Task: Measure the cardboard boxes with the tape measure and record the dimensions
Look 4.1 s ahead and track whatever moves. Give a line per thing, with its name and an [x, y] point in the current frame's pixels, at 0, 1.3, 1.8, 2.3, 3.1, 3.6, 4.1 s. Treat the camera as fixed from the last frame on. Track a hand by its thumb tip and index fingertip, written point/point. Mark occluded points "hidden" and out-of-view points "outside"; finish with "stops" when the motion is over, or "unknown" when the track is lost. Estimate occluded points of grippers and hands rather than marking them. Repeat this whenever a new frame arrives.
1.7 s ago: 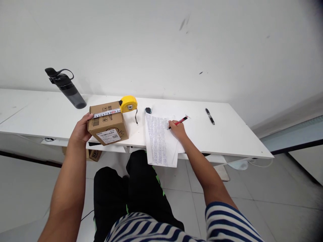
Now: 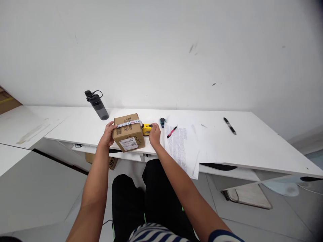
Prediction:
small cardboard box with yellow tape and label: [129, 132] [119, 133] [121, 133] [129, 133] [136, 133] [136, 137] [135, 131]
yellow tape measure: [147, 129] [146, 133] [144, 128] [142, 118] [147, 117] [128, 118] [119, 126]
left hand: [117, 126]/[114, 121] [102, 133]/[103, 130] [103, 135]/[101, 130] [115, 128]/[111, 123] [125, 125]/[121, 121] [125, 125]/[121, 122] [103, 123]/[114, 120]
right hand: [156, 123]/[151, 126] [151, 127]/[148, 130] [149, 121]/[147, 125] [147, 109]/[145, 114] [144, 107]/[147, 111] [125, 112]/[129, 115] [117, 114]/[119, 120]

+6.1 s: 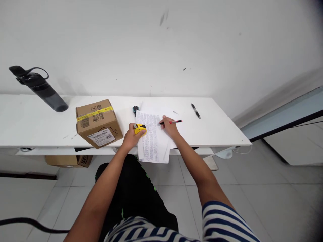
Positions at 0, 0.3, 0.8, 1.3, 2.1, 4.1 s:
small cardboard box with yellow tape and label: [98, 124] [98, 124] [98, 124] [98, 124] [98, 124] [106, 136]
yellow tape measure: [140, 129] [140, 129] [140, 130] [140, 130] [140, 130] [76, 120]
left hand: [144, 132]/[137, 128] [145, 132]/[138, 128] [144, 133]/[137, 127] [145, 133]/[136, 127] [144, 133]/[136, 128] [82, 133]/[76, 124]
right hand: [163, 117]/[160, 125] [159, 121]/[163, 127] [159, 121]/[161, 127] [160, 122]/[162, 128] [162, 121]/[164, 128] [76, 129]/[82, 115]

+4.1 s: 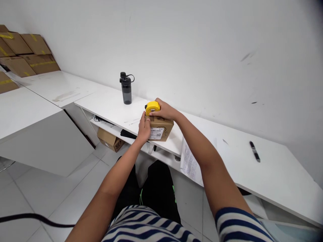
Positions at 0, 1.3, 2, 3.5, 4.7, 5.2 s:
small cardboard box with yellow tape and label: [160, 128] [152, 124] [155, 123] [153, 125] [148, 128] [149, 127]
yellow tape measure: [152, 108] [152, 98] [153, 100] [159, 109] [134, 109] [151, 113]
left hand: [148, 118]/[145, 111] [136, 117]/[137, 112] [163, 127]/[160, 116] [162, 126]/[156, 109] [136, 122]/[123, 114] [135, 122]/[133, 114]
right hand: [151, 113]/[156, 106] [146, 102]/[153, 97] [150, 101]/[154, 92] [155, 111]/[159, 102] [133, 113]/[134, 106] [146, 118]/[146, 109]

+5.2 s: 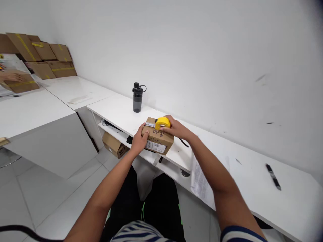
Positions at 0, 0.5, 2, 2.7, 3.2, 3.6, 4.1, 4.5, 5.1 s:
small cardboard box with yellow tape and label: [158, 137] [156, 134] [155, 128] stops
yellow tape measure: [163, 124] [186, 131] [190, 180] [201, 147] stops
red pen: [206, 155] [206, 155] [206, 155] [208, 149] [222, 157] [236, 164] stops
left hand: [146, 131]/[144, 123] [146, 130]/[145, 122] [195, 178]/[188, 173] [206, 146]/[199, 146] stops
right hand: [157, 128]/[158, 120] [184, 137]/[185, 128] [214, 215]/[193, 182] [219, 151]/[212, 148] unknown

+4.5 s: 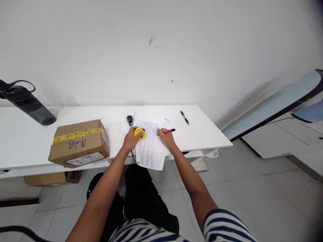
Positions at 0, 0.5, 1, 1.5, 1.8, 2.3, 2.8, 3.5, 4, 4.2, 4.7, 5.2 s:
small cardboard box with yellow tape and label: [80, 144] [80, 144] [80, 144] [80, 144] [80, 144] [88, 153] [95, 151] [92, 148] [83, 148] [79, 148] [87, 149] [88, 147]
yellow tape measure: [140, 134] [140, 134] [140, 134] [140, 135] [137, 141] [49, 140] [56, 148] [103, 134] [28, 154] [50, 128] [53, 138] [67, 135]
red pen: [167, 132] [167, 132] [167, 132] [160, 134] [157, 135] [149, 137] stops
left hand: [142, 131]/[137, 130] [142, 131]/[137, 130] [142, 132]/[137, 130] [142, 133]/[137, 131] [140, 143]/[134, 135] [39, 160]/[28, 154] [59, 159]/[52, 150] [59, 156]/[55, 148] unknown
right hand: [158, 130]/[160, 136] [159, 130]/[160, 136] [159, 130]/[160, 136] [160, 131]/[161, 126] [153, 132]/[150, 124] [42, 148]/[47, 128] [55, 154]/[47, 142] [99, 141]/[96, 123] [28, 162]/[17, 147] [41, 139]/[46, 119] [47, 140]/[45, 126] [64, 140]/[59, 129]

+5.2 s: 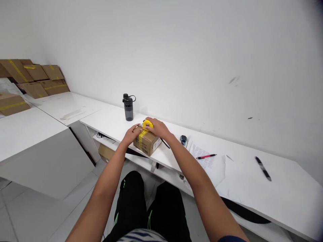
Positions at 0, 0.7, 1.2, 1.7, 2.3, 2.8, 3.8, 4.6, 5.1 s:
small cardboard box with yellow tape and label: [148, 140] [149, 138] [147, 138] [141, 137] [142, 143] [145, 143] [144, 139] [154, 134] [154, 134]
yellow tape measure: [148, 125] [162, 129] [150, 117] [149, 122] [137, 124] [140, 125] [161, 128] [164, 133] [199, 155]
left hand: [142, 130]/[140, 125] [143, 130]/[141, 124] [137, 133]/[134, 127] [127, 137]/[125, 133] [133, 131]/[132, 126] [136, 130]/[137, 124] [132, 129]/[135, 125] [153, 141]/[146, 128] [203, 156]/[195, 153]
right hand: [146, 127]/[145, 120] [158, 131]/[159, 123] [148, 121]/[152, 111] [145, 126]/[148, 118] [136, 128]/[138, 111] [140, 128]/[138, 117] [160, 132]/[158, 119] [160, 141]/[165, 122] [219, 154]/[214, 147]

